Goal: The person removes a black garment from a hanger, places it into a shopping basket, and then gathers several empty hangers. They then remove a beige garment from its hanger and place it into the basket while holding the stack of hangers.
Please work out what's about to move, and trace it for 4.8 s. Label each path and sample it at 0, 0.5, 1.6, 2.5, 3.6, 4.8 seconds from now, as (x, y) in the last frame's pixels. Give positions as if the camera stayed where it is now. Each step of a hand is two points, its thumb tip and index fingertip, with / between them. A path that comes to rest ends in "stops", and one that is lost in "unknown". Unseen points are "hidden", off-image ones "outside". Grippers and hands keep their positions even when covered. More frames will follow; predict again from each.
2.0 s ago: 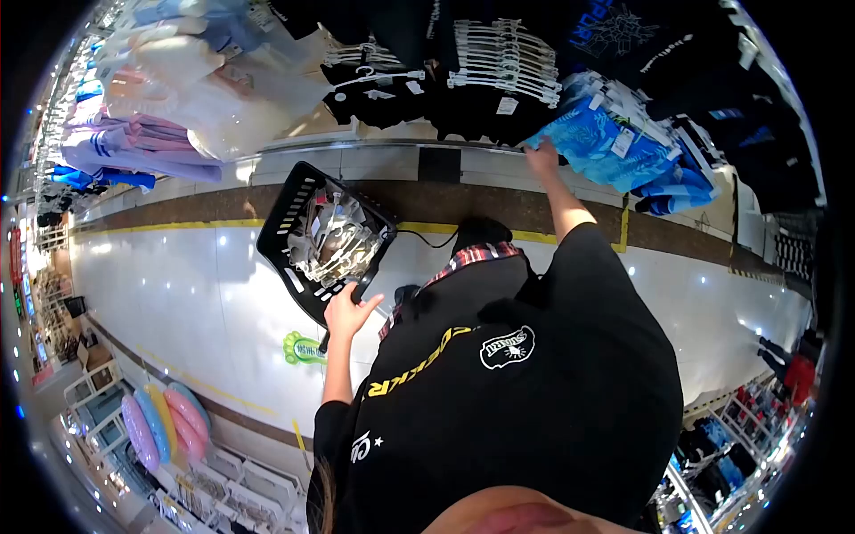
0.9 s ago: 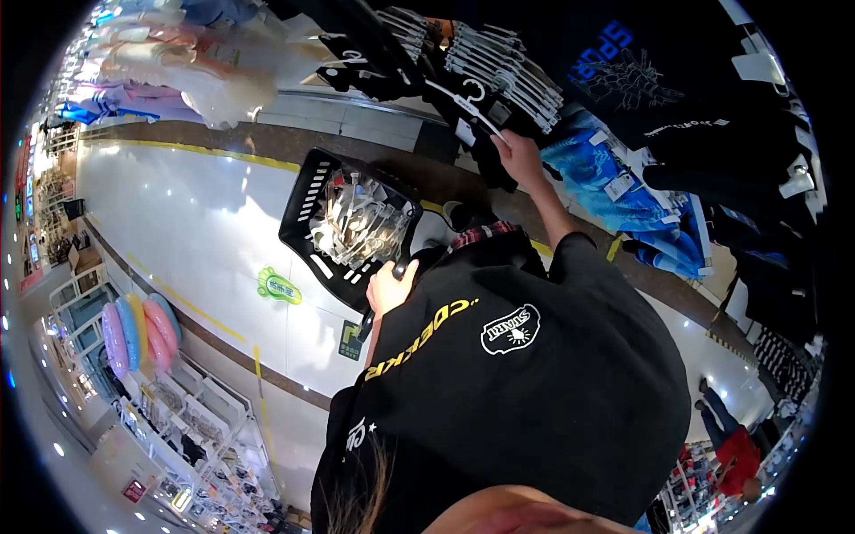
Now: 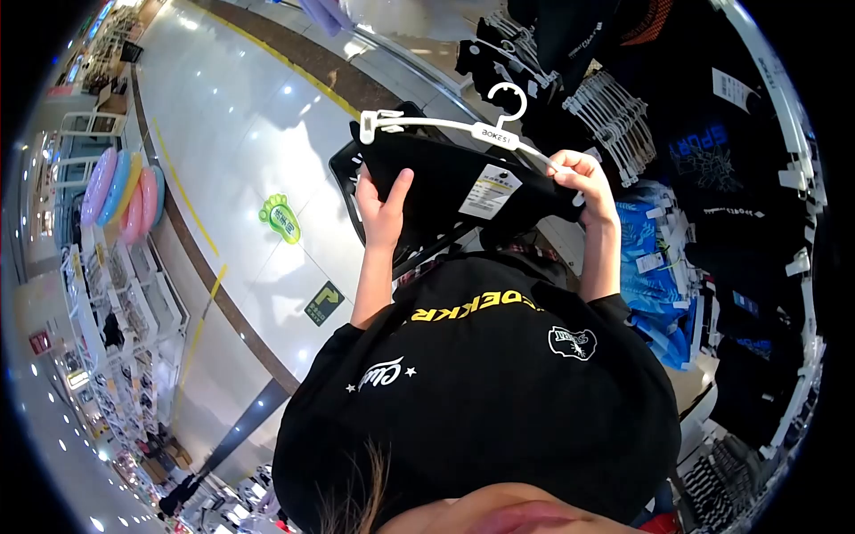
black shorts on white hanger: (461, 180) (384, 146) (411, 172) (460, 159) (435, 185) (459, 190)
left hand: (407, 172)/(392, 155) (418, 163)/(411, 153) (390, 143)/(400, 153) (440, 175)/(431, 163) (420, 174)/(431, 170) (411, 171)/(436, 156)
right hand: (559, 177)/(551, 175) (474, 217)/(473, 205) (489, 240)/(486, 227) (493, 175)/(495, 167) (440, 237)/(446, 231) (545, 154)/(527, 158)

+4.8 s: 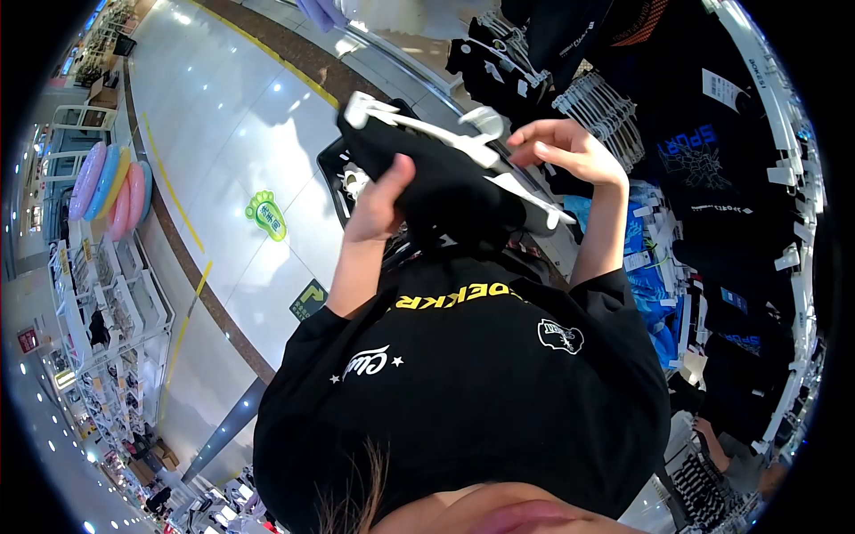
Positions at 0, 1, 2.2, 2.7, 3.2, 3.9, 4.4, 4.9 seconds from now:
black shorts on white hanger: (448, 180) (434, 185) (442, 170) (442, 175) (445, 175) (454, 171) (475, 142) (476, 142)
left hand: (401, 158)/(426, 145) (426, 211)/(424, 167) (399, 154)/(397, 134) (407, 159)/(405, 142) (413, 162)/(411, 144) (441, 178)/(434, 151) (415, 164)/(433, 150) (371, 145)/(412, 141)
right hand: (535, 144)/(516, 148) (525, 155)/(516, 124) (550, 188)/(526, 144) (532, 201)/(520, 149) (530, 201)/(520, 152) (528, 172)/(527, 142) (569, 122)/(576, 103) (586, 91)/(589, 86)

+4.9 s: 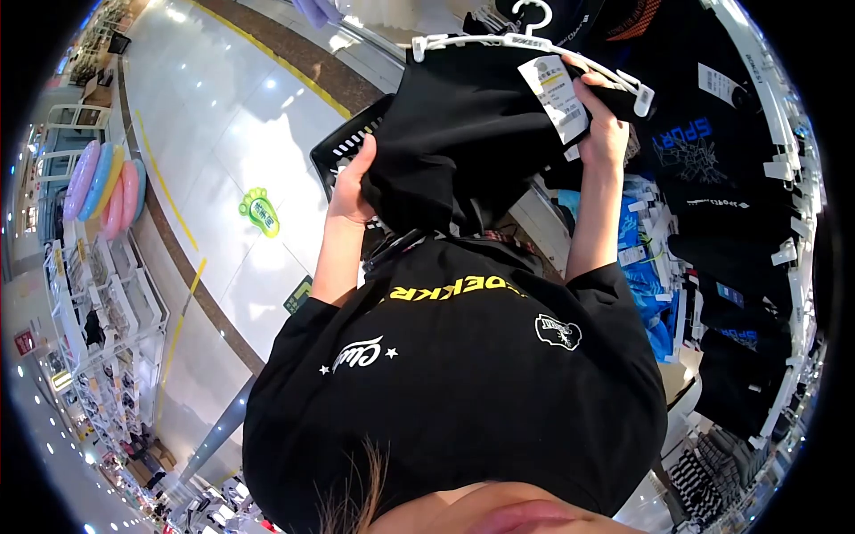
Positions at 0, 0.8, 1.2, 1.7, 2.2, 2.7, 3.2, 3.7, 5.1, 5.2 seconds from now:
black shorts on white hanger: (468, 133) (451, 99) (443, 102) (465, 118) (450, 211) (478, 196) (515, 186) (525, 207) (548, 224) (546, 221)
black shorts on white hanger: hidden hidden hidden hidden (575, 149) (575, 149) (573, 146) (572, 161) (584, 213) (584, 210)
left hand: (362, 137)/(403, 133) (363, 172)/(406, 154) (390, 157)/(412, 150) (406, 173)/(404, 148) (412, 162)/(416, 155) (436, 152)/(459, 151) (476, 158)/(500, 156) (520, 212)/(520, 198) (566, 226)/(550, 208) (565, 222)/(549, 204)
right hand: (579, 82)/(583, 77) (579, 30)/(590, 30) (552, 50)/(561, 48) (583, 85)/(589, 93) (463, 252)/(465, 245) (545, 217)/(547, 188) (592, 162)/(599, 158) (568, 173)/(573, 186) (598, 176)/(607, 163) (600, 167)/(610, 157)

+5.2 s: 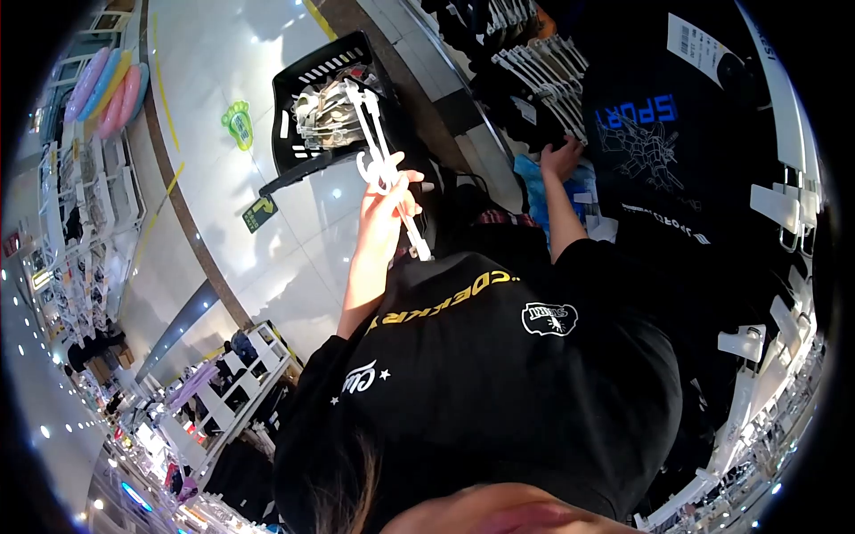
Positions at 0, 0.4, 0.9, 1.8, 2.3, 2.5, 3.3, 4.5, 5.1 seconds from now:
black shorts on white hanger: (405, 167) (330, 169) (292, 161) (254, 185) (237, 251) (249, 248) hidden (238, 259) (239, 265)
black shorts with blue tag on hanger: (525, 109) (525, 109) (522, 111) (427, 147) (191, 232) (282, 108) (280, 80) (305, 75) (295, 108)
left hand: (401, 179)/(400, 156) (274, 197)/(292, 169) (264, 192)/(288, 164) (240, 186)/(249, 160) (210, 185)/(218, 166) (238, 182)/(224, 167) (204, 171)/(204, 143) (216, 188)/(203, 170) (224, 195)/(217, 166)
right hand: (548, 142)/(567, 134) (551, 137)/(572, 129) (553, 136)/(571, 128) (473, 119)/(486, 114) (286, 99)/(330, 113) outside outside outside (478, 10)/(468, 24)

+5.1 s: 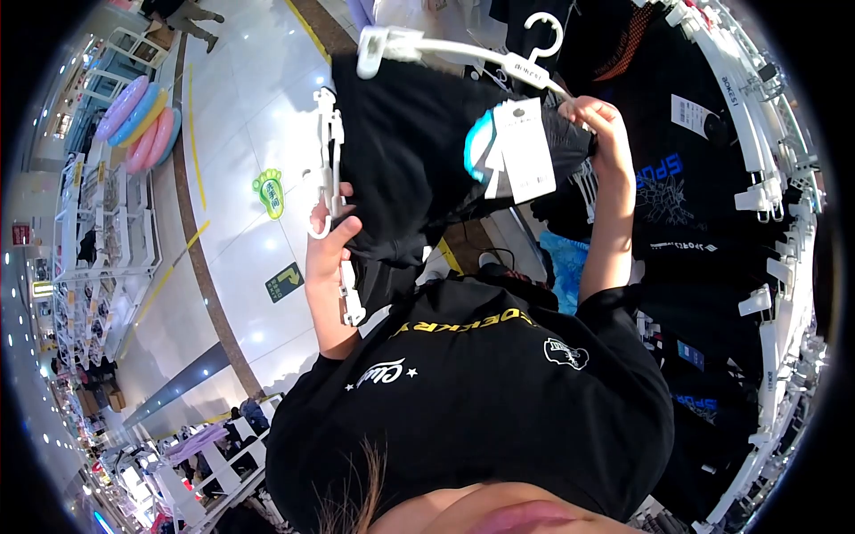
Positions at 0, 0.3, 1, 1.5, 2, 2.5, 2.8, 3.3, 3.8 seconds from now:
black shorts on white hanger: (374, 280) (363, 245) (342, 167) (344, 165) (345, 172) (342, 188) hidden hidden hidden
black shorts with blue tag on hanger: (441, 154) (435, 186) (437, 199) (442, 220) (448, 209) (431, 181) (402, 187) (432, 191) (480, 186)
black shorts on white hanger: hidden hidden hidden hidden hidden hidden hidden (585, 160) (568, 169)
left hand: (359, 216)/(344, 191) (368, 221)/(364, 194) (340, 212)/(336, 188) (379, 223)/(344, 188) (368, 193)/(351, 168) (384, 186)/(375, 166) (376, 201)/(376, 181) (421, 214)/(417, 198) (450, 210)/(458, 223)
right hand: (578, 105)/(569, 113) (569, 117)/(562, 131) (559, 156)/(551, 164) (538, 192)/(535, 202) (554, 193)/(544, 206) (456, 258)/(438, 226) (435, 287)/(419, 263) (451, 266)/(441, 264) (577, 188)/(589, 184)

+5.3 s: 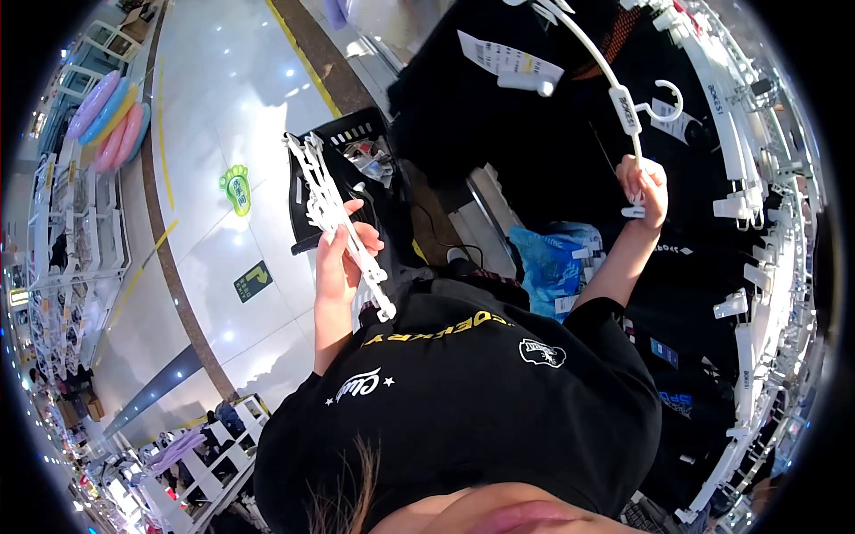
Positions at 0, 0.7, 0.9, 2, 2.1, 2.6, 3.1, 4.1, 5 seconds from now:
black shorts on white hanger: (521, 127) (544, 139) (540, 131) (456, 211) (462, 210) (455, 208) (444, 209) hidden hidden
black shorts on white hanger: hidden hidden hidden (532, 180) (532, 180) (524, 182) (524, 199) (414, 227) (410, 224)
beige garment on white hanger: hidden hidden hidden hidden hidden hidden hidden (525, 167) (524, 191)
left hand: (337, 222)/(357, 203) (342, 220)/(362, 202) (349, 217)/(369, 198) (385, 230)/(389, 214) (383, 226)/(390, 211) (365, 224)/(379, 206) (365, 225)/(375, 209) (398, 252)/(391, 229) (393, 247)/(387, 228)
right hand: (641, 173)/(634, 192) (665, 193)/(649, 210) (661, 195)/(645, 210) (545, 203)/(559, 198) (549, 209)/(562, 204) (543, 212)/(549, 210) (533, 195)/(533, 206) (497, 185)/(502, 184) (535, 200)/(536, 206)

